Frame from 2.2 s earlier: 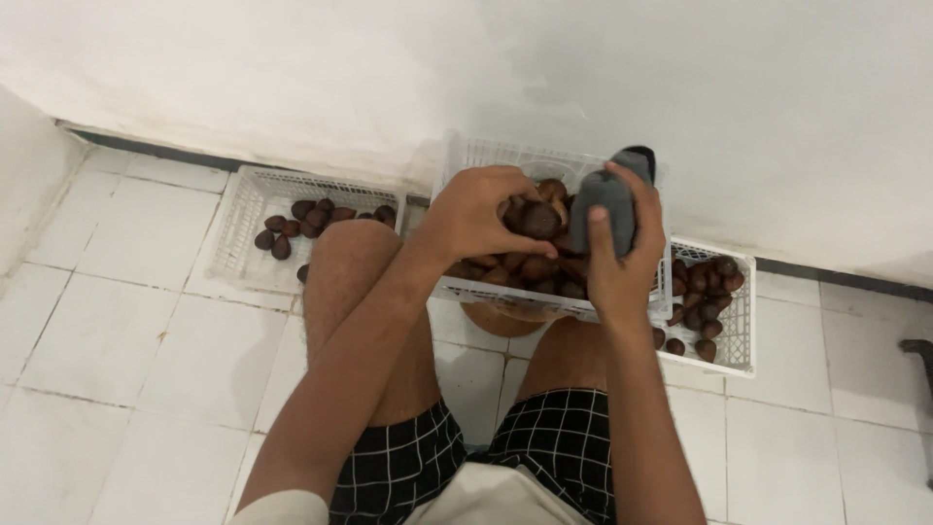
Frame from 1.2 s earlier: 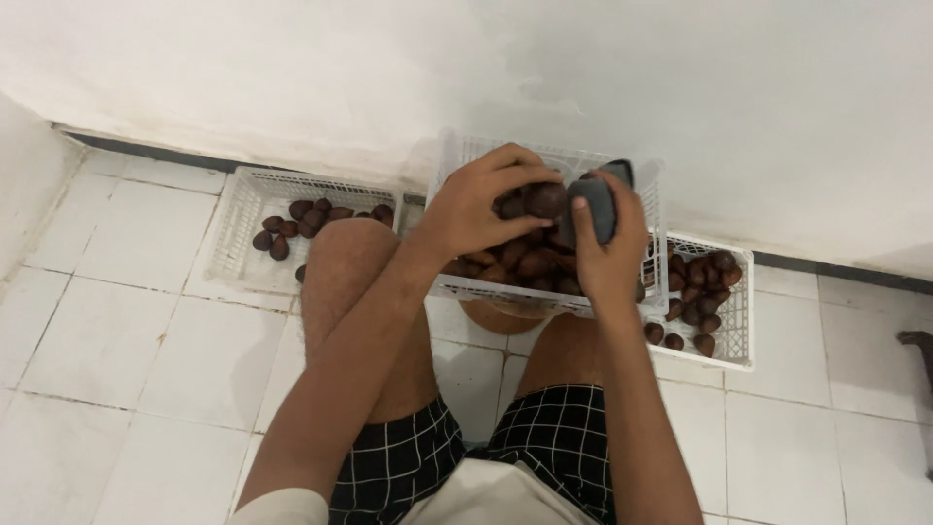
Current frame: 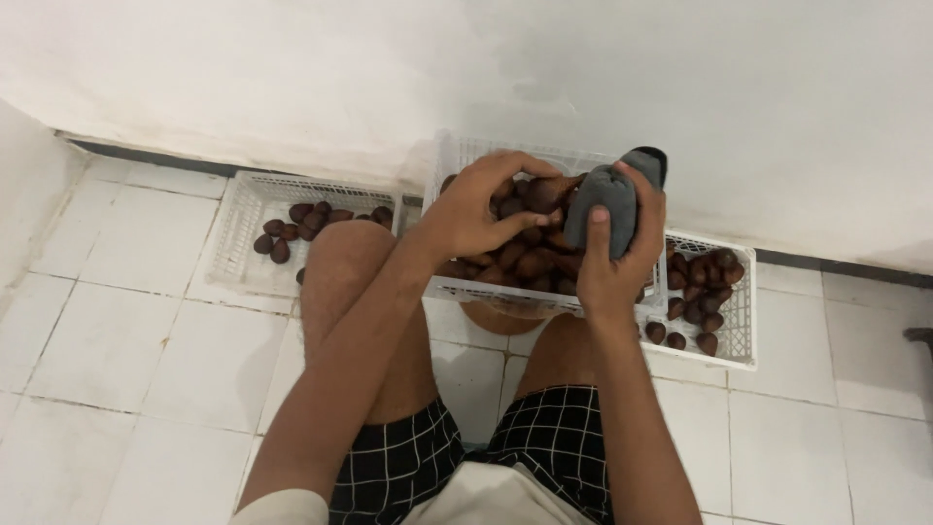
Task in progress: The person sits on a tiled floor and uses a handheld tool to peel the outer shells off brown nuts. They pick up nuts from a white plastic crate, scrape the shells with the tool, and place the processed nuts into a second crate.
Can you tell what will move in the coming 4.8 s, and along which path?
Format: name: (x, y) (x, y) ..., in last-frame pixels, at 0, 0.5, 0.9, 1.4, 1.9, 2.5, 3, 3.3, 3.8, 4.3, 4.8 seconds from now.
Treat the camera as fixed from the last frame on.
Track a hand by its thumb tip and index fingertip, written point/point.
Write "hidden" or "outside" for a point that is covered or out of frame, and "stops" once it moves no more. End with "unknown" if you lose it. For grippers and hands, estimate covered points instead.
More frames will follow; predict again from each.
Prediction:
gray folded cloth pad: (612, 201) (645, 186) (625, 198) (647, 165) (645, 177) (653, 180) (638, 192) (646, 185) (641, 193) (617, 193) (611, 194)
left hand: (544, 220)/(556, 175) (548, 201)/(548, 160) (534, 174)/(544, 139) (539, 194)/(552, 168) (538, 189)/(554, 184) (539, 189)/(549, 187) (539, 189)/(552, 188) (536, 191)/(550, 196) (529, 192)/(544, 189) (518, 192)/(538, 181) (523, 196)/(536, 180)
right hand: (604, 202)/(621, 162) (622, 194)/(660, 148) (581, 216)/(625, 163) (618, 168)/(650, 132) (629, 171)/(659, 139) (629, 178)/(666, 144) (618, 196)/(652, 155) (634, 182)/(663, 143) (632, 197)/(662, 147) (613, 192)/(634, 149) (609, 186)/(624, 147)

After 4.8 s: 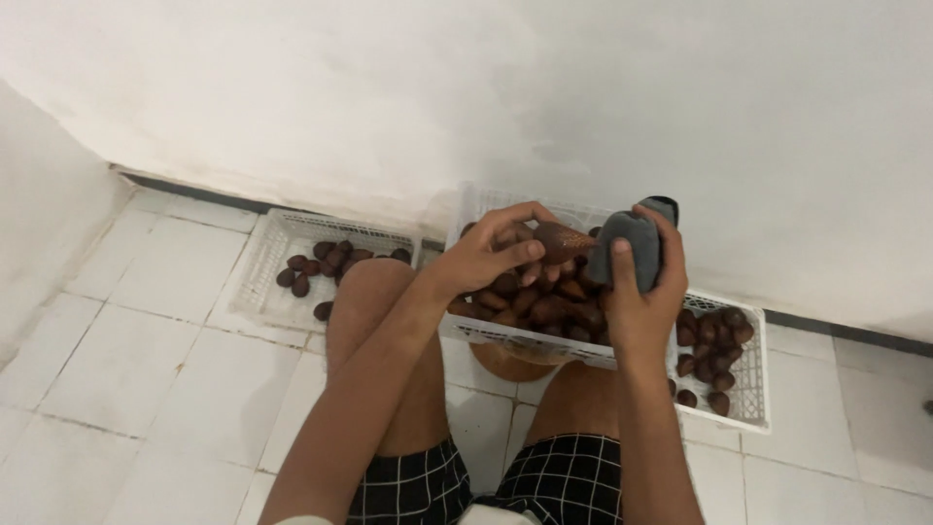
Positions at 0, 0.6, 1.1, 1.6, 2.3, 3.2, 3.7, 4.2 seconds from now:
gray folded cloth pad: (630, 245) (624, 251) (655, 260) (637, 253) (625, 255) (636, 255) (645, 277) (610, 256)
left hand: (550, 242)/(561, 229) (558, 261)/(573, 232) (556, 245)/(560, 215) (566, 256)/(575, 220) (565, 269)/(584, 229) (558, 253)/(578, 218) (564, 256)/(580, 222) (562, 244)/(577, 213)
right hand: (628, 238)/(642, 205) (628, 239)/(636, 209) (628, 244)/(680, 217) (638, 252)/(649, 212) (591, 262)/(647, 216) (638, 256)/(636, 227) (626, 288)/(643, 247) (612, 245)/(616, 226)

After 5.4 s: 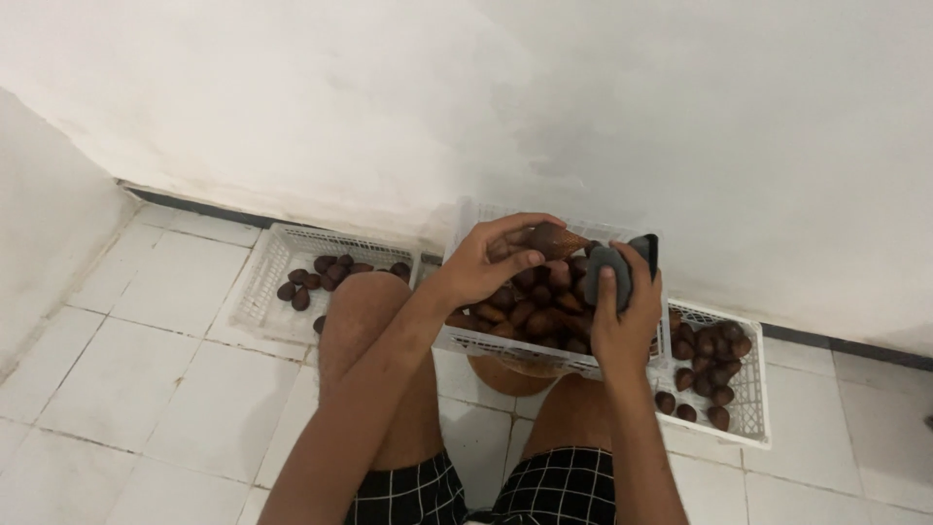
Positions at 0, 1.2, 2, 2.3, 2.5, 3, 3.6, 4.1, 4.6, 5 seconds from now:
gray folded cloth pad: (612, 271) (617, 277) (587, 284) (587, 282) (596, 274) (592, 249) (558, 261) (532, 290) stops
brown pointed snake fruit: (554, 241) (553, 242) (550, 243) (547, 244) (543, 246) (547, 258) (520, 270) (418, 261) (353, 378) (344, 347)
left hand: (548, 250)/(563, 216) (548, 252)/(563, 219) (545, 255)/(561, 222) (551, 261)/(560, 227) (556, 274)/(560, 230) (554, 281)/(559, 244) (525, 294)/(533, 254) (432, 279)/(420, 248) (367, 382)/(361, 374) (327, 340)/(343, 339)
right hand: (617, 266)/(615, 241) (623, 272)/(632, 241) (586, 278)/(591, 254) (581, 275)/(605, 243) (584, 279)/(612, 239) (586, 243)/(583, 217) (554, 252)/(555, 232) (526, 284)/(528, 263) (516, 287)/(520, 263) (517, 291)/(520, 267)

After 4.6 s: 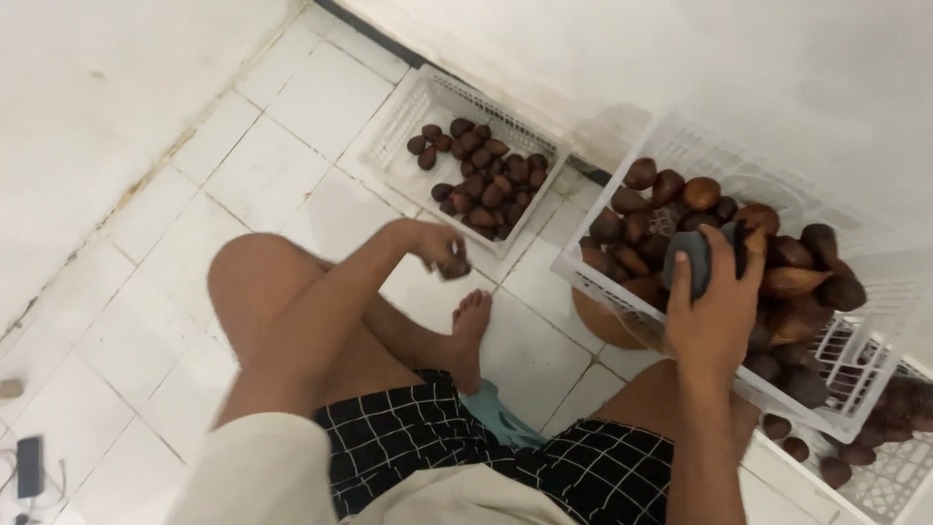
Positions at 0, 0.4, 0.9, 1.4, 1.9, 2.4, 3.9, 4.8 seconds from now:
gray folded cloth pad: (694, 260) (695, 259) (694, 263) (695, 263) (738, 269) (763, 276) (766, 276) (782, 277)
brown pointed snake fruit: (453, 261) (453, 226) hidden hidden hidden hidden hidden hidden
left hand: (466, 272)/(461, 260) (441, 213)/(454, 217) (425, 149)/(428, 149) (421, 160)/(406, 172) (619, 170)/(625, 152) (627, 217)/(634, 220) (664, 248)/(695, 228) (707, 260)/(744, 214)
right hand: (688, 250)/(708, 222) (686, 255)/(704, 226) (685, 258)/(703, 231) (690, 255)/(714, 223) (744, 257)/(773, 229) (778, 266)/(796, 243) (772, 268)/(802, 241) (778, 270)/(827, 243)

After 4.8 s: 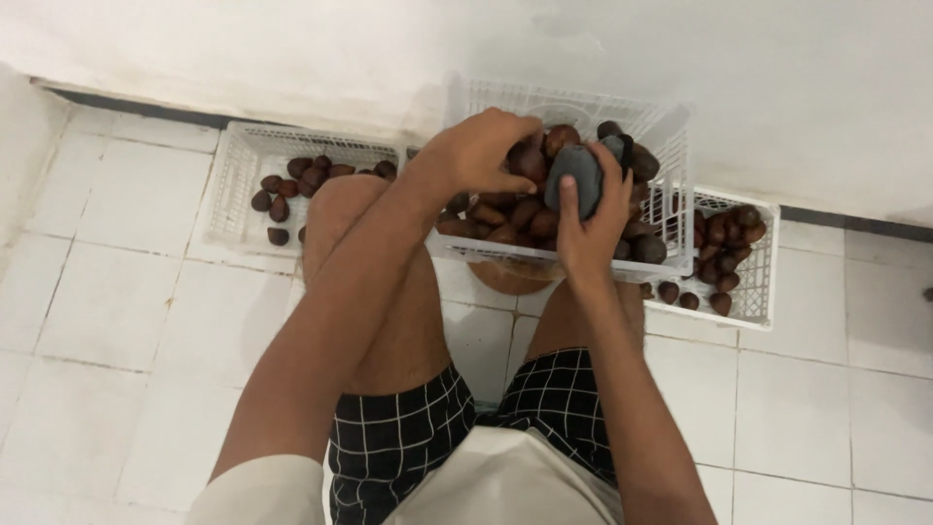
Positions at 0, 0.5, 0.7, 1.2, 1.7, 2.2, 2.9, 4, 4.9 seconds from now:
gray folded cloth pad: (579, 176) (586, 173) (581, 176) (599, 160) (658, 74) (593, 80) (618, 75) (608, 106) (612, 106)
brown rounded snake fruit: (528, 163) (525, 157) (530, 157) (540, 141) (559, 119) (532, 100) (545, 114) stops
left hand: (533, 189)/(543, 140) (536, 194)/(544, 135) (537, 193)/(550, 139) (546, 175)/(558, 116) (571, 142)/(567, 102) (535, 89)/(539, 74) (563, 144)/(545, 92) (560, 151)/(551, 91) (577, 129)/(570, 97)
right hand: (574, 173)/(594, 136) (567, 183)/(595, 136) (577, 168)/(591, 135) (594, 148)/(605, 109) (649, 69)/(660, 28) (577, 89)/(584, 29) (602, 74)/(609, 25) (593, 111)/(593, 56) (589, 125)/(601, 61)

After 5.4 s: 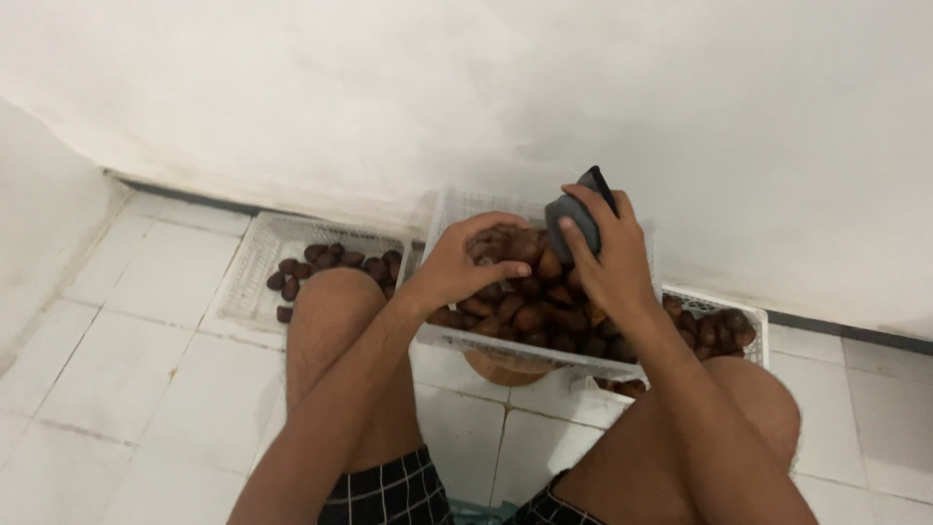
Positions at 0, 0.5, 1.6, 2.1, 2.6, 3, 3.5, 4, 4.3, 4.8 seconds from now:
gray folded cloth pad: (576, 220) (541, 246) (568, 228) (562, 233) (552, 234) (559, 226) (574, 228) (554, 224) (557, 222) (536, 240)
brown rounded snake fruit: (525, 246) (498, 244) (521, 247) (507, 239) (504, 237) (511, 244) (510, 234) (504, 233) (501, 231) (470, 252)
left hand: (536, 266)/(530, 224) (521, 270)/(520, 217) (523, 268)/(525, 215) (518, 250)/(508, 200) (526, 248)/(526, 212) (528, 271)/(520, 201) (521, 256)/(510, 203) (484, 205)/(518, 221) (488, 209)/(518, 220) (487, 273)/(473, 224)
right hand: (569, 216)/(564, 184) (523, 258)/(523, 212) (560, 219)/(558, 195) (548, 235)/(544, 197) (542, 243)/(541, 198) (547, 225)/(549, 194) (563, 228)/(569, 189) (536, 230)/(547, 195) (540, 227)/(549, 192) (526, 241)/(528, 205)

